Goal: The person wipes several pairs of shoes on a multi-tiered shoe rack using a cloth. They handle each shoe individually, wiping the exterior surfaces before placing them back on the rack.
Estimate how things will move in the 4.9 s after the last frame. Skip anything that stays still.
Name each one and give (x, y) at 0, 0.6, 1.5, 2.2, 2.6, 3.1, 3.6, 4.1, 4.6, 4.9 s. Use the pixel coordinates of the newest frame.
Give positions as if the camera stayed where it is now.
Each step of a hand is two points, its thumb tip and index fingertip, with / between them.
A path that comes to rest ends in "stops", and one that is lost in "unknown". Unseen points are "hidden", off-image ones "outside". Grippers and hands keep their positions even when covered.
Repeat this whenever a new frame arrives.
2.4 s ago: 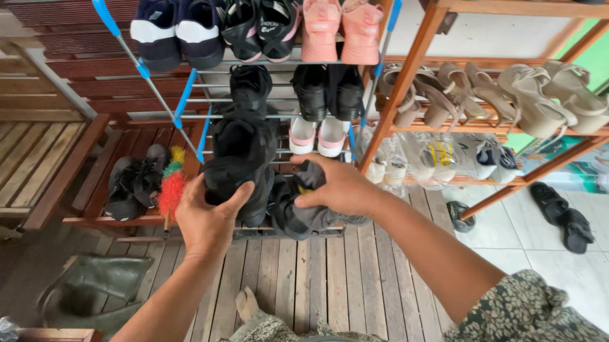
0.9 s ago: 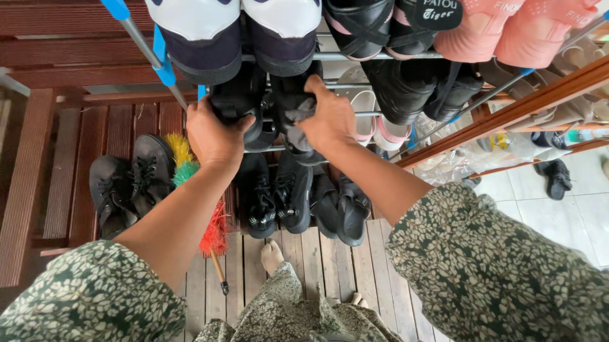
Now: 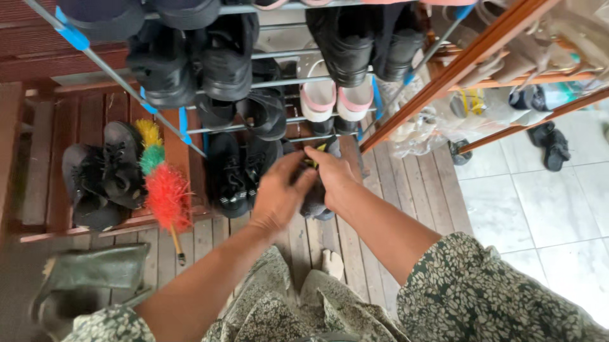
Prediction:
gray and yellow cloth: (314, 181) (280, 205) (188, 188) (191, 179) (213, 166) (364, 196) (455, 184) (571, 107) outside (465, 212)
black lace-up canvas shoe: (124, 163) (124, 163) (119, 152) (65, 173) (115, 234) (363, 261) (449, 143) (437, 176) (404, 157) (354, 162)
left hand: (308, 169)/(300, 152) (255, 194)/(257, 186) (153, 202)/(130, 182) (73, 170)/(54, 164) (158, 232)/(160, 197) (346, 274)/(359, 246) (431, 203)/(435, 180) (374, 160)/(456, 159) (339, 119)/(425, 139) (374, 149)/(371, 146)
right hand: (307, 147)/(307, 156) (260, 199)/(259, 204) (169, 188)/(175, 189) (170, 181)/(184, 181) (184, 173)/(209, 150) (345, 196)/(360, 180) (437, 206)/(459, 191) (549, 136)/outside (532, 155)/outside (464, 198)/(464, 180)

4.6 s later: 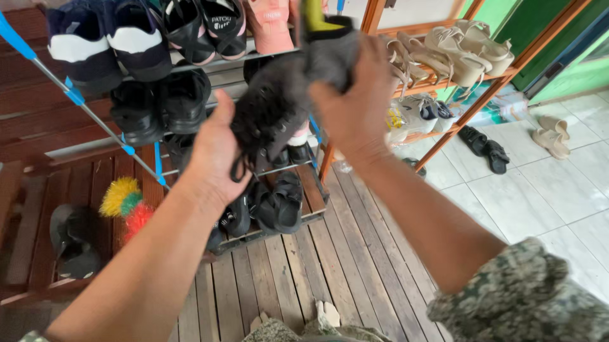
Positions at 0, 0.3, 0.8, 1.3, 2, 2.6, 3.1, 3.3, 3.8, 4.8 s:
gray and yellow cloth: (329, 48) (351, 158) (342, 140) (348, 123) (246, 123) (253, 208) (305, 194) (298, 103) (342, 228) (270, 143)
black lace-up canvas shoe: (271, 109) (257, 128) (231, 146) (257, 123) (199, 91) (211, 123) (274, 198) (274, 169) (261, 136) (269, 189)
left hand: (222, 88)/(273, 94) (256, 110)/(270, 123) (261, 169)/(270, 155) (228, 110)/(256, 115) (182, 126)/(197, 109) (186, 143)/(192, 121) (277, 204)/(281, 199) (270, 155)/(273, 154) (215, 117)/(226, 113) (244, 128)/(264, 122)
right hand: (324, 90)/(345, 53) (345, 148)/(343, 138) (344, 136)/(345, 123) (350, 125)/(358, 116) (276, 163)/(283, 120) (269, 222)/(246, 179) (302, 177)/(285, 173) (307, 107)/(297, 68) (344, 228)/(343, 220) (294, 180)/(280, 143)

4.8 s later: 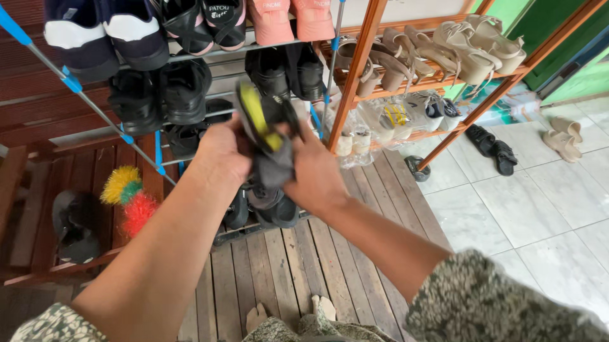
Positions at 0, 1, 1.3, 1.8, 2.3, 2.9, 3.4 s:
gray and yellow cloth: (266, 133) (282, 96) (339, 122) (346, 184) (324, 167) (333, 228) (323, 221)
black lace-up canvas shoe: (265, 181) (277, 179) (280, 156) (275, 151) (289, 162) (291, 178) (280, 168)
left hand: (241, 115)/(262, 110) (294, 193)/(294, 161) (263, 210)/(280, 178) (266, 213)/(265, 187) (289, 223)/(292, 203) (299, 233)/(304, 210) (289, 218)/(291, 205)
right hand: (290, 173)/(277, 134) (294, 128)/(299, 112) (339, 124)/(346, 114) (343, 176)/(358, 171) (321, 167)/(326, 147) (320, 246)/(303, 192) (301, 237)/(292, 192)

